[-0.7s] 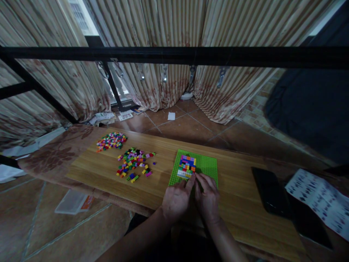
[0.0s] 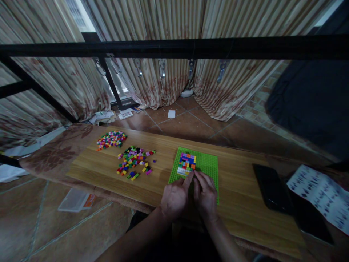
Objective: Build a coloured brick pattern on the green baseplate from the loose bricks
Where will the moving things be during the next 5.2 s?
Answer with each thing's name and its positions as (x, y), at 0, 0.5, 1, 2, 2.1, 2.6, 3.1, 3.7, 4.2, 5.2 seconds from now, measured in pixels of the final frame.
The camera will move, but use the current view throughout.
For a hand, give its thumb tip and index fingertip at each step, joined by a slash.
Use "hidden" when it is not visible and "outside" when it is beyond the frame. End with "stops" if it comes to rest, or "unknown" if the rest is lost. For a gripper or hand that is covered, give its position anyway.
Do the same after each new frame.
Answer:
left hand: (186, 189)/(191, 173) (186, 187)/(192, 173) (187, 186)/(193, 173) (187, 188)/(191, 173) (187, 188)/(192, 174) (187, 187)/(192, 173) (188, 187)/(193, 174) (189, 187)/(192, 173) (189, 187)/(193, 173) (186, 180)/(191, 172)

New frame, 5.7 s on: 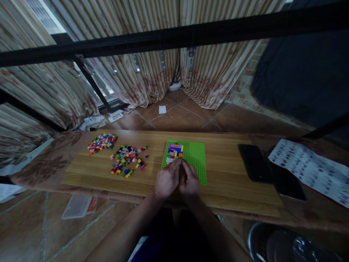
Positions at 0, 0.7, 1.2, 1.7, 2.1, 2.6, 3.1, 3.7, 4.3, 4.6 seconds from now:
left hand: (178, 168)/(182, 161) (178, 164)/(182, 159) (179, 165)/(183, 161) (179, 164)/(182, 161) (177, 164)/(181, 160) (177, 163)/(180, 160) (176, 164)/(179, 159) (175, 163)/(178, 160) (160, 169)/(161, 167) (160, 165)/(162, 160)
right hand: (183, 174)/(181, 160) (181, 159)/(182, 161) (181, 159)/(182, 161) (180, 159)/(180, 160) (179, 159)/(179, 160) (179, 158)/(179, 160) (178, 158)/(179, 161) (180, 158)/(179, 163) (181, 166)/(183, 161) (167, 162)/(161, 152)

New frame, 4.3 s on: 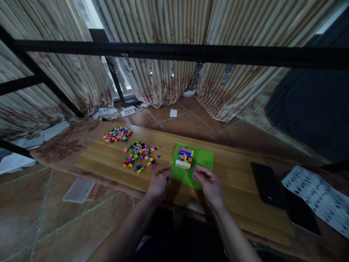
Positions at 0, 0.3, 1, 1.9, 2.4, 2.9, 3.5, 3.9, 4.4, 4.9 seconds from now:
left hand: (173, 170)/(173, 169) (173, 167)/(175, 162) (175, 170)/(179, 162) stops
right hand: (195, 171)/(196, 167) (183, 165)/(178, 155) (179, 164)/(177, 154) (180, 166)/(179, 164) (179, 166)/(180, 163) (179, 166)/(178, 163) (179, 166)/(179, 163) (179, 166)/(176, 164) (180, 166)/(180, 163) (178, 166)/(179, 162)

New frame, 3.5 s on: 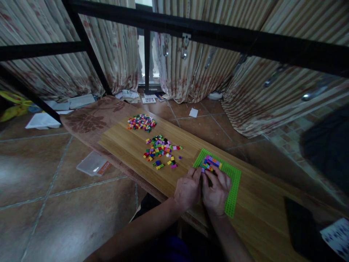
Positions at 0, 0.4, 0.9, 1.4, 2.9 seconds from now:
left hand: (200, 183)/(203, 170) (201, 183)/(204, 169) (201, 182)/(204, 170) (197, 180)/(204, 170) (196, 177)/(203, 170)

